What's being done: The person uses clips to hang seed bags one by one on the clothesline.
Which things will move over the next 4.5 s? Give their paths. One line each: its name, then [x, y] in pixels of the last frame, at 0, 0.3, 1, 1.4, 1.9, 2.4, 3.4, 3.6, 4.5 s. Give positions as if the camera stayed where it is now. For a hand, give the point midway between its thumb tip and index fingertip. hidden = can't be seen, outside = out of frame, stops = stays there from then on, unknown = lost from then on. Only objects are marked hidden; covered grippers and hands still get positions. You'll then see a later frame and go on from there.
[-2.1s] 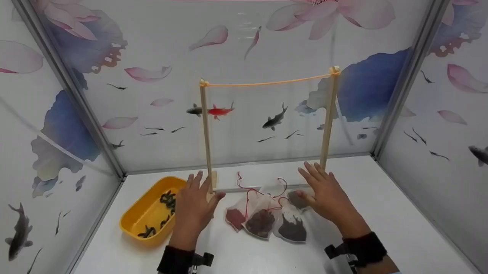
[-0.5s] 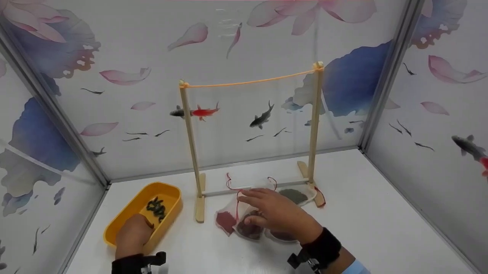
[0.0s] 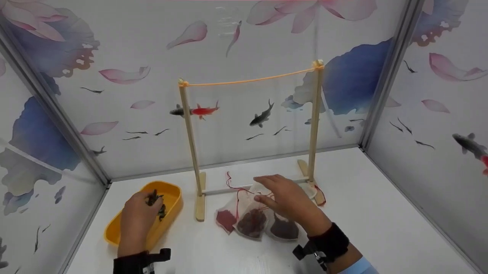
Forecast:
mesh bag of brown seeds: [252, 221] [252, 221] [252, 221] [252, 221] [255, 225] [244, 191] [210, 120] [210, 120] [221, 133]
dark green clip: [153, 199] [206, 184] [252, 190] [270, 175] [269, 179] [265, 173] [213, 84] [211, 90] [218, 107]
left hand: [164, 199] [214, 185] [261, 189] [253, 197] [261, 201] [245, 179] [205, 96] [206, 97] [205, 132]
right hand: [258, 189] [265, 180] [258, 190] [274, 174] [277, 175] [273, 167] [218, 75] [215, 82] [269, 128]

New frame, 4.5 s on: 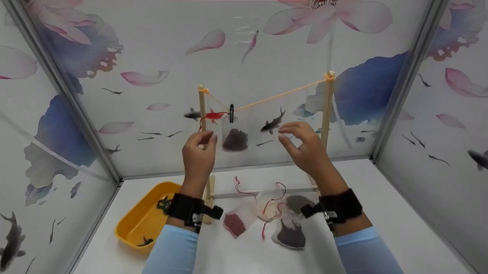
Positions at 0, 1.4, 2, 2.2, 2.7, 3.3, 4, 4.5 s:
dark green clip: [146, 242] hidden hidden hidden hidden [186, 197] [259, 197] [259, 195]
left hand: [219, 136] [163, 228] [158, 229] [158, 226] [156, 228] [191, 185] [264, 194] [265, 191]
right hand: [282, 135] [244, 218] [246, 218] [246, 216] [249, 214] [262, 194] stops

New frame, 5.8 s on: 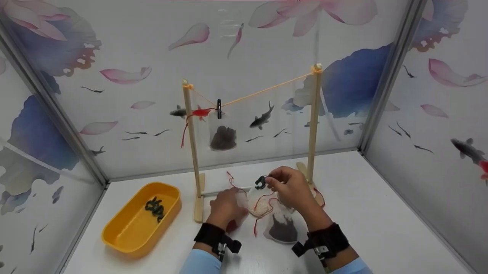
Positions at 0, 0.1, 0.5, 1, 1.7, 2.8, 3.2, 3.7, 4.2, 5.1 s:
mesh bag of red seeds: [236, 220] [236, 221] [232, 204] [196, 153] [205, 132] [209, 140] stops
dark green clip: [261, 182] [261, 182] [263, 180] [249, 146] [212, 95] [216, 108] stops
left hand: [247, 202] [247, 202] [231, 183] [196, 134] [206, 104] [178, 176] [162, 203] [164, 219] stops
right hand: [270, 180] [271, 179] [273, 177] [260, 143] [219, 92] [255, 162] [229, 205] [217, 228] [222, 223] [224, 218]

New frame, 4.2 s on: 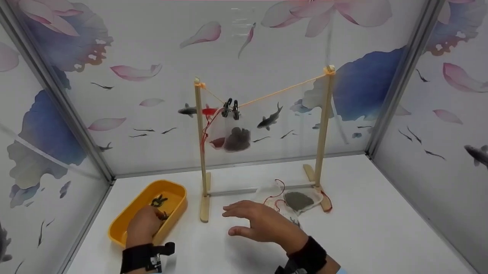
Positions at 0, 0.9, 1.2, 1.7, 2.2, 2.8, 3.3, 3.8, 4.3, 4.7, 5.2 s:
mesh bag of white seeds: [268, 197] [268, 197] [268, 197] [268, 197] [268, 197] [268, 197] [271, 207] [249, 216] [248, 218] [245, 222] [247, 172]
dark green clip: [162, 215] [163, 215] [163, 212] [196, 185] [251, 198] [258, 193] [271, 183] [270, 181] [269, 180] [269, 180] [273, 142]
left hand: [168, 219] [168, 219] [166, 210] [198, 181] [254, 193] [257, 188] [258, 214] [241, 206] [243, 205] [240, 205] [245, 158]
right hand: [229, 224] [231, 218] [235, 215] [251, 196] [257, 196] [266, 191] [278, 183] [278, 181] [278, 181] [278, 181] [283, 142]

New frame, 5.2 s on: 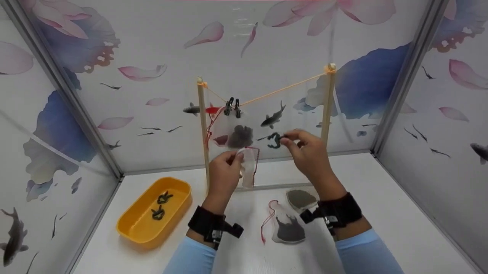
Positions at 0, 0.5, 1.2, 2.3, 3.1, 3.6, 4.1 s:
mesh bag of white seeds: [247, 169] [256, 133] [259, 135] [260, 140] stops
dark green clip: [274, 140] [260, 95] [257, 106] stops
dark green clip: [158, 214] [158, 214] [158, 214] [158, 214] [161, 209] [162, 208] [196, 176]
left hand: [247, 155] [255, 121] [257, 120] [222, 180] [168, 213] [167, 213] [208, 176]
right hand: [285, 139] [269, 90] [260, 104] [284, 168] [243, 198] [246, 199] [259, 180]

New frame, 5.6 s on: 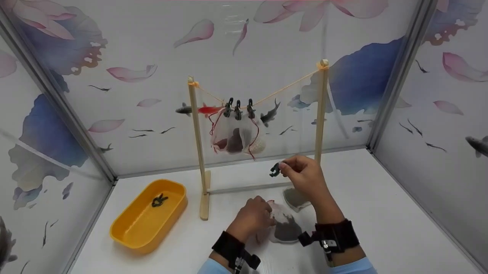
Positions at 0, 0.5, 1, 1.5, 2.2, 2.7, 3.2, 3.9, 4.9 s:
mesh bag of black seeds: [285, 227] [278, 227] [246, 202] [207, 155] [217, 133] [217, 140] [227, 142] stops
dark green clip: [275, 170] [274, 172] [273, 171] [251, 137] [221, 92] [220, 99] [230, 104] stops
left hand: [277, 218] [260, 214] [243, 181] [201, 132] [215, 100] [220, 107] [233, 110] [205, 147] [173, 205]
right hand: [283, 167] [281, 168] [280, 167] [261, 133] [227, 88] [224, 94] [234, 100] [258, 109] [236, 199]

